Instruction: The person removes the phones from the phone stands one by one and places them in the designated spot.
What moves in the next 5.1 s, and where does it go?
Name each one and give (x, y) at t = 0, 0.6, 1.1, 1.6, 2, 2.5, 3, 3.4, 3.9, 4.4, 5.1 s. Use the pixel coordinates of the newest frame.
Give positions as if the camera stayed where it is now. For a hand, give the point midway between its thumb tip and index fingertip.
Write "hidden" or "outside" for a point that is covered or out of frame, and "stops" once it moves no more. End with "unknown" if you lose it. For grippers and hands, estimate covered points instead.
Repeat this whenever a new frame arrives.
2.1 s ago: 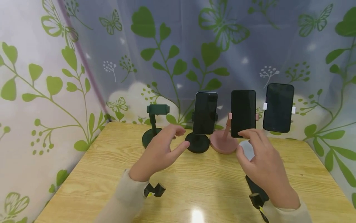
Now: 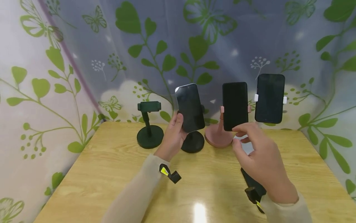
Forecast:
phone with light blue back: (190, 108) (180, 137) (202, 163) (201, 163) (211, 164) (207, 159) (209, 158) (211, 161) stops
black phone stand: (192, 138) (176, 170) (190, 194) (187, 190) (191, 187) (190, 183) (190, 181) (191, 185) (190, 185) (193, 189) (192, 190)
left hand: (183, 110) (175, 140) (193, 163) (187, 176) (195, 179) (189, 168) (191, 164) (192, 166) (190, 168) (192, 174) (194, 176)
right hand: (232, 135) (232, 136) (221, 150) (215, 162) (216, 157) (213, 158) (224, 162) (226, 165) (225, 166) (224, 165) (215, 140)

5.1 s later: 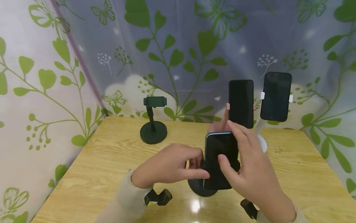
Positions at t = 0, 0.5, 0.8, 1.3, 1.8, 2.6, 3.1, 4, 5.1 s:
phone with light blue back: (219, 159) (214, 162) (213, 163) (214, 163) (216, 163) (217, 169) (217, 170) (219, 183) (219, 185)
right hand: (224, 136) (209, 137) (203, 140) (206, 143) (208, 140) (209, 142) (209, 142) (210, 147) (207, 143)

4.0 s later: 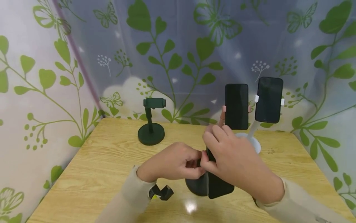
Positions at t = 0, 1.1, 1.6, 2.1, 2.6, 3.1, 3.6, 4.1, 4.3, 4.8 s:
phone with light blue back: (218, 178) (218, 180) (219, 175) (251, 177) (278, 175) (287, 181) (285, 188) (283, 189) stops
black phone stand: (199, 183) (199, 184) (201, 181) (206, 174) stops
right hand: (209, 146) (206, 142) (214, 145) (262, 159) (286, 154) (277, 155) (266, 162) (256, 163) stops

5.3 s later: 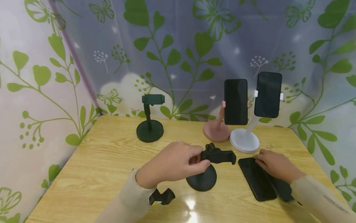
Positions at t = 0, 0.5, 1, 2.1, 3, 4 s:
phone with light blue back: (280, 184) (280, 184) (283, 187) (287, 178) stops
black phone stand: (205, 170) (205, 170) (205, 170) (205, 170) (208, 168) (199, 152)
left hand: (200, 162) (199, 162) (198, 162) (200, 159) (203, 160) (192, 120)
right hand: (250, 159) (248, 159) (254, 163) (257, 151) (252, 143) (264, 141)

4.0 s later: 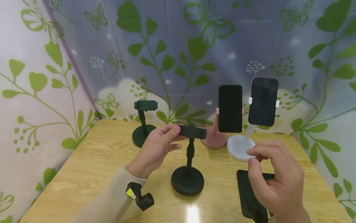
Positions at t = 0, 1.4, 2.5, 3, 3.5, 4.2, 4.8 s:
black phone stand: (190, 160) (181, 126) stops
large black phone: (230, 108) (230, 108) (230, 108) (231, 109) (230, 112) (222, 143) (218, 152)
pink phone stand: (215, 131) (215, 131) (215, 131) (217, 137) (216, 140) (202, 170) (199, 179)
left hand: (182, 127) (176, 107) (216, 120) (220, 111) (219, 118) (207, 151) (200, 158)
right hand: (250, 153) (244, 146) (267, 145) (267, 145) (267, 145) (242, 143) (226, 150)

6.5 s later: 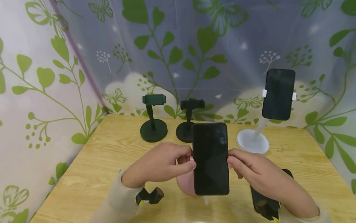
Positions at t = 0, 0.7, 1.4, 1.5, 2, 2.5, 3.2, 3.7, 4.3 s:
right hand: (227, 162) (227, 162) (225, 158) (225, 158) (226, 132) (202, 123) (190, 123) (195, 133) (196, 135)

